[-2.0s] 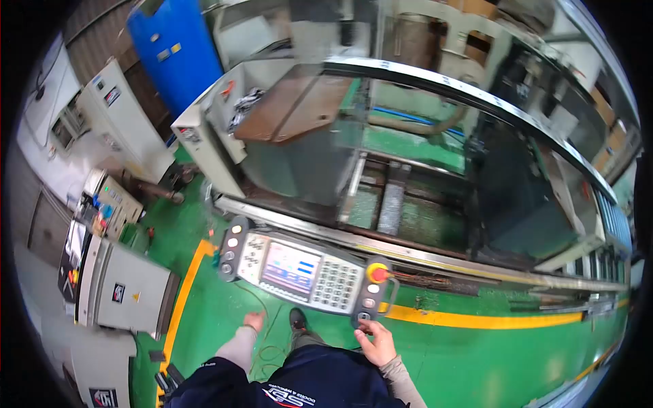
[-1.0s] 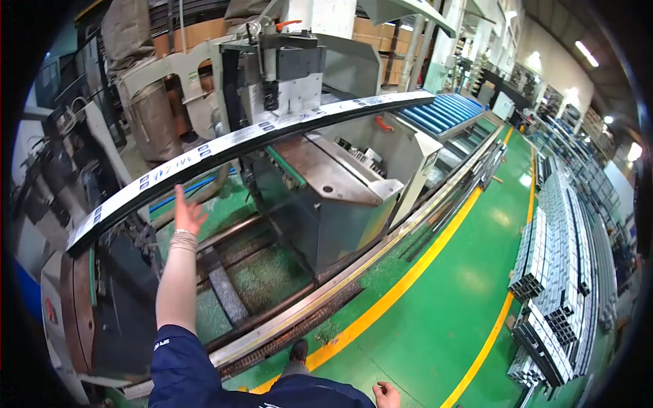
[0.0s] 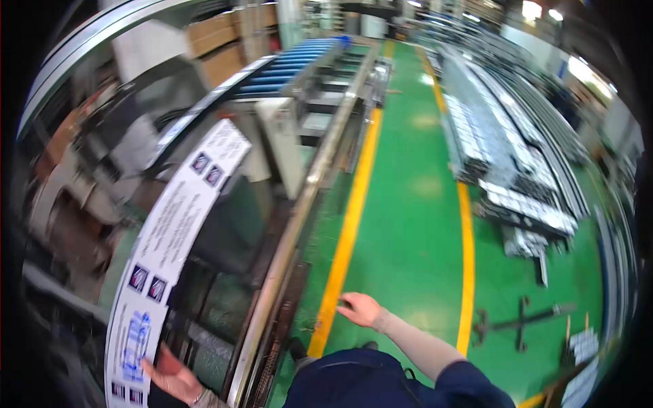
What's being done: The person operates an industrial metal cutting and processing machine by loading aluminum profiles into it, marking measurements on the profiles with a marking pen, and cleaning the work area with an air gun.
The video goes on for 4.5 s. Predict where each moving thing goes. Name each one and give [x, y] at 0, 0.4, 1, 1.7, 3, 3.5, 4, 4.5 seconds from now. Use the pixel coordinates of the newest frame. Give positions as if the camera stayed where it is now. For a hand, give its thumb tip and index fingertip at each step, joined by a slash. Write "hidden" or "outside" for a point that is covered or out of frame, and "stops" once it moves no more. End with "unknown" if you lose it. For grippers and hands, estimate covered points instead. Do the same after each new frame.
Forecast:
black aluminum profile with white film, marked VK2-1126: [138, 331] [257, 287] [536, 190] [599, 283] hidden hidden hidden hidden
left hand: [140, 362]/[137, 342] [227, 334]/[200, 297] [499, 185]/[489, 163] [584, 262]/[587, 260] unknown
right hand: [340, 311]/[341, 301] [407, 313]/[406, 305] [528, 224]/[536, 216] [506, 388]/[496, 389] unknown

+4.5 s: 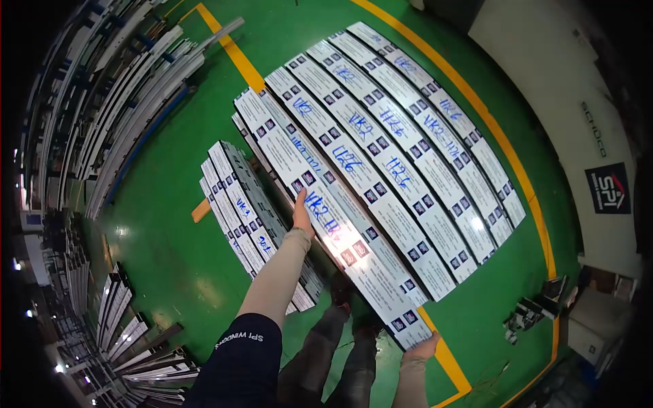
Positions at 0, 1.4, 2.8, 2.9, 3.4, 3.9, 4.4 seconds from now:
black aluminum profile with white film, marked VK2-1126: [317, 204] [382, 221] [380, 244] stops
left hand: [305, 191]/[318, 190] [347, 205]/[342, 209] [394, 394]/[385, 377] [397, 399]/[388, 381] [462, 406]/[462, 394] outside/[482, 400] outside
right hand: [439, 330]/[430, 321] [421, 301]/[424, 301] [373, 406]/[383, 399] outside outside outside outside

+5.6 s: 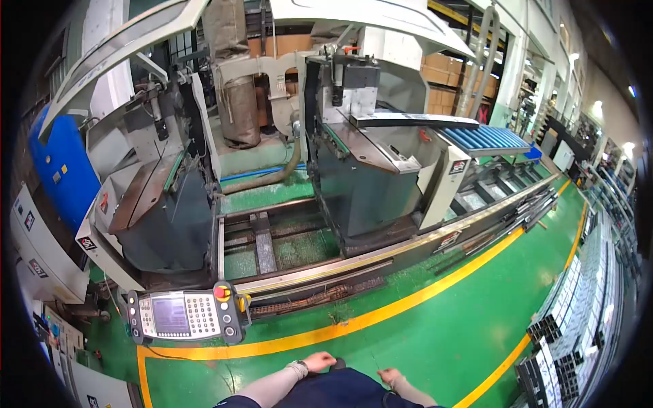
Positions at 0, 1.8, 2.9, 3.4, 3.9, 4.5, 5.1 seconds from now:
black aluminum profile with white film, marked VK2 1126 with an end scribble: [418, 120] [422, 124] [253, 145] [242, 147] [237, 147] [235, 145] [225, 145]
left hand: [334, 360]/[331, 359] [382, 109]/[379, 112] [188, 144]/[177, 139] [201, 151]/[192, 141] [201, 148]/[192, 138] [203, 148]/[192, 137] [180, 293]/[182, 296]
right hand: [375, 370]/[382, 371] [430, 108]/[424, 110] [269, 125]/[267, 125] [253, 130]/[254, 132] [251, 128]/[253, 134] [244, 137]/[251, 146] [235, 142]/[231, 125]

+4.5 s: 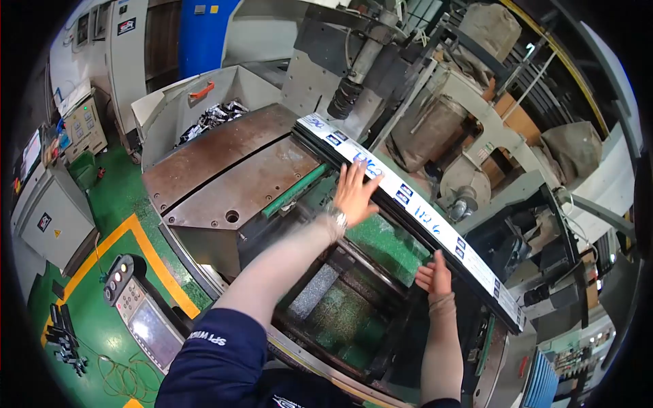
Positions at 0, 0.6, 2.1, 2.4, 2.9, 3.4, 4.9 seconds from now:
black aluminum profile with white film, marked VK2 1126 with an end scribble: [407, 201] [413, 205] [402, 196] [402, 198] [401, 195] [402, 197] [426, 225]
left hand: [379, 212]/[382, 179] [179, 373]/[179, 374] [105, 291]/[114, 285] [106, 291]/[116, 285] stops
right hand: [437, 254]/[428, 264] [421, 247]/[440, 216] [414, 243]/[431, 214] [416, 243]/[432, 213] [415, 240]/[430, 212] [415, 240]/[431, 211] outside

